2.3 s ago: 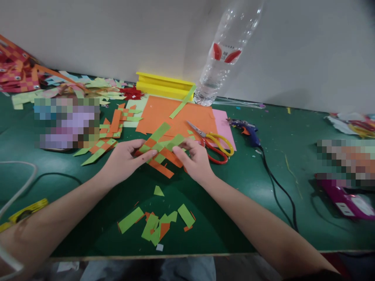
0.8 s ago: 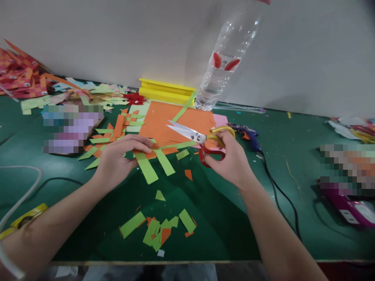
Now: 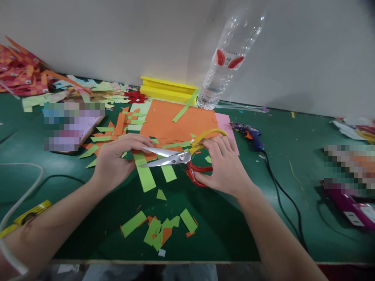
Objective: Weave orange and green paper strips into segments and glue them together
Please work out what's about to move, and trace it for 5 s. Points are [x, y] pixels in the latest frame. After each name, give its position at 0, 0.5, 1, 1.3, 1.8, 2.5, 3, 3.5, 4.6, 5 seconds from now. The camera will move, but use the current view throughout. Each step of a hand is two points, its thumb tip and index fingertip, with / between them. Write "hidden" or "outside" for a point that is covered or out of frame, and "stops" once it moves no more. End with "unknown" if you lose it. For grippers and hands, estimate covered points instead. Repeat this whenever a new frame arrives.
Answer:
woven orange and green paper piece: [150, 160] [149, 159] [150, 161] [147, 164] stops
scissors with red and yellow handles: [187, 158] [192, 154] [189, 160] [188, 161] [190, 161] [194, 160] stops
left hand: [151, 157]/[152, 155] [153, 159]/[154, 156] [151, 162]/[151, 157] [152, 163]/[151, 160] [150, 161]/[150, 159] [145, 161]/[147, 160] [144, 158]/[147, 159] [144, 158]/[148, 160] [147, 164]/[148, 161] [151, 168]/[151, 164]
right hand: [194, 166]/[197, 146] [198, 166]/[201, 144] [198, 172]/[196, 149] [197, 171]/[196, 151] [199, 171]/[198, 151] [203, 166]/[206, 150] [206, 164]/[208, 150] [206, 163]/[206, 150] stops

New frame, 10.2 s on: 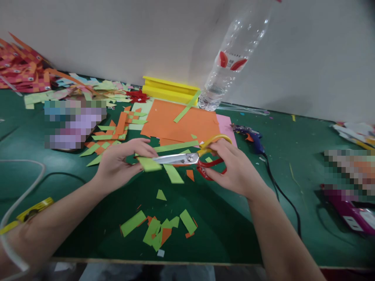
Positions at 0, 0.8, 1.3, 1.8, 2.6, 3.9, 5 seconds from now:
woven orange and green paper piece: [154, 163] [156, 148] [157, 160] [163, 182] [155, 176] [162, 183] [164, 162]
scissors with red and yellow handles: [195, 158] [213, 134] [210, 144] stops
left hand: [155, 162]/[153, 161] [151, 146]/[132, 156] [158, 155]/[146, 163] [171, 179]/[167, 177] [165, 171]/[163, 161] [163, 164]/[167, 163] [157, 151]/[159, 148]
right hand: [204, 165]/[204, 152] [214, 148]/[224, 136] [213, 148]/[214, 141] [177, 179]/[179, 178] [204, 150]/[204, 142] [176, 176]/[179, 184] [188, 161]/[191, 145]

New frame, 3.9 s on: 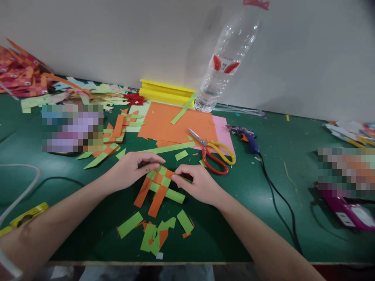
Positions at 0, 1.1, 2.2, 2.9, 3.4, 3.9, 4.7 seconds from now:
woven orange and green paper piece: [159, 183] [160, 163] [162, 162] [165, 171] [166, 171] [161, 170] [162, 171]
left hand: [160, 165]/[163, 164] [153, 152]/[155, 150] [151, 147]/[154, 154] [164, 179]/[167, 173] [164, 180]/[167, 177] [163, 176]/[163, 158] [161, 176]/[166, 157]
right hand: [172, 177]/[176, 184] [184, 162]/[187, 146] [181, 176]/[174, 180] [179, 174]/[174, 171] [187, 166]/[180, 163] [194, 156]/[191, 156] [180, 169]/[176, 159]

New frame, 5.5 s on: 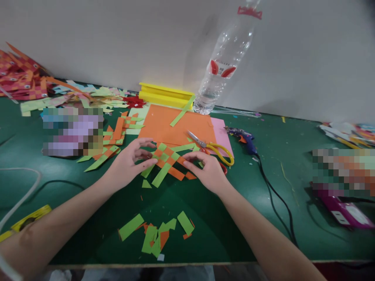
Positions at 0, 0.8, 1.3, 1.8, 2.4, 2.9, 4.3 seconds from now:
woven orange and green paper piece: [164, 160] [166, 168] [168, 170] [167, 170] [167, 170] [167, 169] [155, 152]
left hand: [158, 159]/[154, 143] [164, 167]/[157, 175] [165, 169]/[157, 177] [164, 169]/[154, 178] [164, 170]/[153, 178] [164, 170]/[153, 175] [152, 150]/[150, 153]
right hand: [184, 162]/[182, 160] [179, 168]/[181, 173] [180, 169]/[176, 161] [180, 169]/[176, 162] [180, 168]/[177, 162] [179, 169]/[175, 162] [208, 156]/[211, 150]

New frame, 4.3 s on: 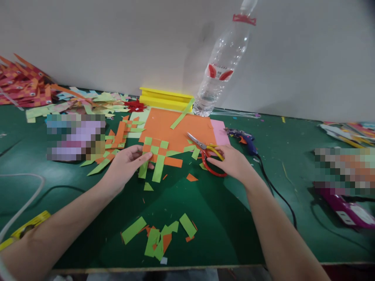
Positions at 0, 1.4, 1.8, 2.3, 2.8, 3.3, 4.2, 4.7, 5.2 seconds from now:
woven orange and green paper piece: [156, 155] [144, 144] [144, 143] [143, 142] [140, 141] [136, 138] [137, 139] [134, 137] [140, 141]
scissors with red and yellow handles: [206, 149] [193, 154] [192, 153] [194, 151] [196, 149] [190, 156] [187, 158] [185, 160] [182, 166]
left hand: [153, 153]/[151, 156] [144, 145]/[144, 144] [145, 145]/[141, 148] [144, 145]/[140, 148] [140, 142]/[136, 145] [137, 140]/[134, 139] [138, 140]/[135, 142] [135, 139]/[132, 138] [140, 143]/[138, 143]
right hand: [209, 158]/[212, 152] [193, 168]/[192, 155] [193, 167]/[193, 156] [195, 164]/[195, 154] [195, 166]/[197, 150] [193, 172]/[191, 155] [193, 171]/[190, 162] [193, 174]/[189, 158] [192, 180]/[185, 164]

